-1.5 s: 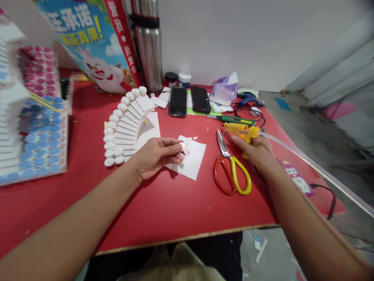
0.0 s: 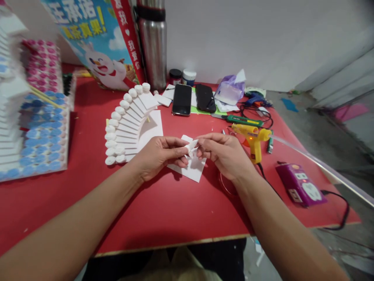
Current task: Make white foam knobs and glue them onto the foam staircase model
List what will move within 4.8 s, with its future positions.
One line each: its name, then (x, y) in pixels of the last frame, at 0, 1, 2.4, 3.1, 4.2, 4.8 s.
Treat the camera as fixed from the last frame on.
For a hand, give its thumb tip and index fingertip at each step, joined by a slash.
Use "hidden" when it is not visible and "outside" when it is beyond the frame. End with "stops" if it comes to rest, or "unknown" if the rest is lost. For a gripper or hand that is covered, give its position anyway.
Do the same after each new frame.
small white foam knob: (191, 147) (190, 147) (188, 147) (185, 145) (182, 141) (186, 144)
left hand: (193, 151)/(190, 147) (193, 150)/(190, 148) (192, 150)/(186, 149) (189, 146)/(180, 148) (186, 143)/(180, 142) (191, 149)/(183, 148)
right hand: (198, 141)/(196, 142) (197, 144)/(194, 144) (195, 149)/(188, 147) (195, 154)/(183, 146) (197, 155)/(181, 143) (201, 150)/(192, 139)

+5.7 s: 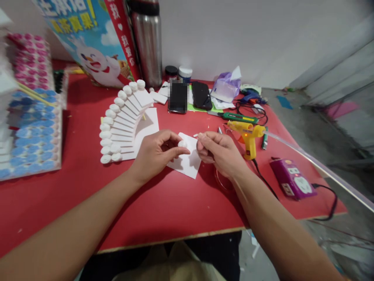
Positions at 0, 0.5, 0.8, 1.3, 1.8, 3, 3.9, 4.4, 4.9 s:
red and yellow scissors: (231, 156) (231, 156) (231, 156) (231, 156) (231, 156) (231, 156) (227, 157) (213, 154) (202, 153)
small white foam knob: (183, 144) (185, 147) (185, 146) (184, 144) (184, 142) (184, 143) (187, 143) (182, 136) (177, 132)
left hand: (190, 150)/(182, 148) (189, 152)/(188, 146) (191, 151)/(189, 145) (193, 151)/(186, 138) (191, 146)/(188, 142) (186, 140)/(186, 143) (186, 146)/(188, 139) (183, 139)/(181, 132) (179, 134)/(176, 127)
right hand: (198, 134)/(202, 149) (212, 134)/(208, 133) (202, 138)/(199, 139) (188, 150)/(184, 145) (192, 143)/(190, 146) (206, 137)/(200, 141) (232, 168)/(233, 153) (199, 165)/(205, 138) (190, 171)/(198, 143)

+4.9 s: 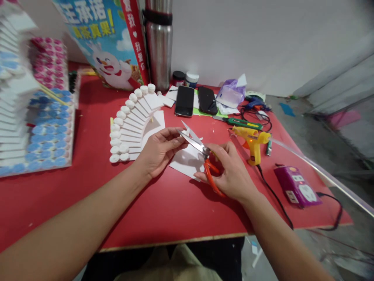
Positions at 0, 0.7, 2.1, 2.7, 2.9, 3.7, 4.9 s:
red and yellow scissors: (209, 157) (209, 157) (217, 151) (214, 155) (214, 156) (213, 158) (224, 146)
small white foam knob: (185, 135) (187, 138) (190, 142) (188, 143) (188, 144) (187, 142) (189, 144)
left hand: (188, 137)/(184, 130) (191, 141)/(187, 136) (189, 147)/(193, 139) (187, 146)/(190, 143) stops
right hand: (196, 174)/(204, 147) (198, 168)/(203, 148) (206, 161)/(211, 140) (203, 167)/(206, 143) (203, 167)/(206, 144) (205, 166)/(207, 149) (220, 151)/(226, 140)

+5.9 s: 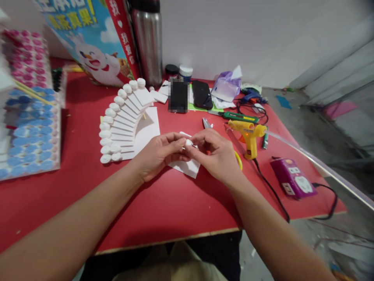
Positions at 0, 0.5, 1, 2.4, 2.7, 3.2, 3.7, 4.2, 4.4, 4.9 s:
red and yellow scissors: (219, 144) (219, 144) (219, 144) (222, 145) (221, 159) (213, 162) (212, 161) (218, 158) (222, 152) (219, 146)
small white foam knob: (189, 144) (186, 145) (187, 146) (186, 143) (186, 143) (187, 144) (186, 143) (187, 145) (188, 145) (175, 129)
left hand: (190, 139)/(191, 142) (189, 142)/(189, 144) (190, 143)/(191, 145) (189, 145)/(187, 141) (189, 144)/(187, 140) (190, 149)/(187, 142) (189, 148)/(188, 144) (191, 146)/(189, 142) (190, 147)/(190, 141) (181, 133)/(176, 123)
right hand: (188, 146)/(191, 146) (191, 145)/(189, 145) (192, 144)/(192, 149) (223, 156)/(223, 137) (206, 172)/(215, 152) (201, 169)/(207, 154) (202, 168)/(206, 154) (210, 161)/(213, 151) (216, 155)/(221, 146) (211, 147)/(221, 149)

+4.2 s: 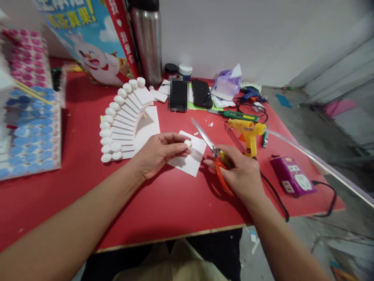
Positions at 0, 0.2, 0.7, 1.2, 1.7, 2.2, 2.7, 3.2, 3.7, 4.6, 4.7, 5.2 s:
red and yellow scissors: (219, 157) (222, 151) (219, 144) stops
small white foam knob: (188, 144) (189, 144) (176, 128) (170, 129) (168, 126) (168, 126) (168, 127) (164, 133) (155, 109) (154, 134) stops
white tissue sheet: (189, 157) (189, 157) (189, 157) (185, 152) (200, 144) (226, 120) (231, 114) (234, 106) (230, 111) (225, 124) (226, 142) (220, 157)
left hand: (191, 145)/(189, 141) (190, 146)/(190, 140) (182, 132)/(176, 122) (170, 129)/(175, 126) (168, 127)/(170, 120) unknown
right hand: (210, 159)/(213, 149) (216, 154)/(221, 145) (212, 146)/(222, 148) (186, 150)/(188, 143) (196, 145)/(197, 146) (227, 107)/(231, 114) (238, 103)/(234, 109) (242, 101)/(235, 101) (238, 105)/(233, 109) (228, 117)/(229, 120) (217, 135)/(219, 136) (201, 119)/(205, 132)

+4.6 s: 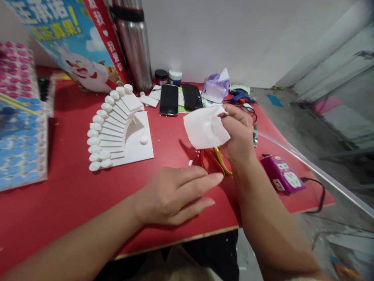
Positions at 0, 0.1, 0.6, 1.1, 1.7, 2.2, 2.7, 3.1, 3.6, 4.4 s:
white tissue sheet: (206, 128) (205, 145) (200, 161) (221, 209) (228, 235) (141, 116) (7, 85) (9, 97) (12, 89) (108, 123)
left hand: (208, 202)/(221, 177) (210, 196)/(205, 146) (190, 171)/(195, 163) (194, 208)/(214, 203) (208, 224)/(211, 222) (145, 123)/(147, 112) (102, 95)/(107, 98) (111, 99)/(113, 99) (97, 96)/(93, 97) (128, 111)/(121, 117)
right hand: (213, 120)/(215, 123) (203, 138)/(206, 139) (186, 123)/(192, 135) (136, 118)/(142, 117) (215, 167)/(205, 173) (221, 150)/(226, 172) unknown

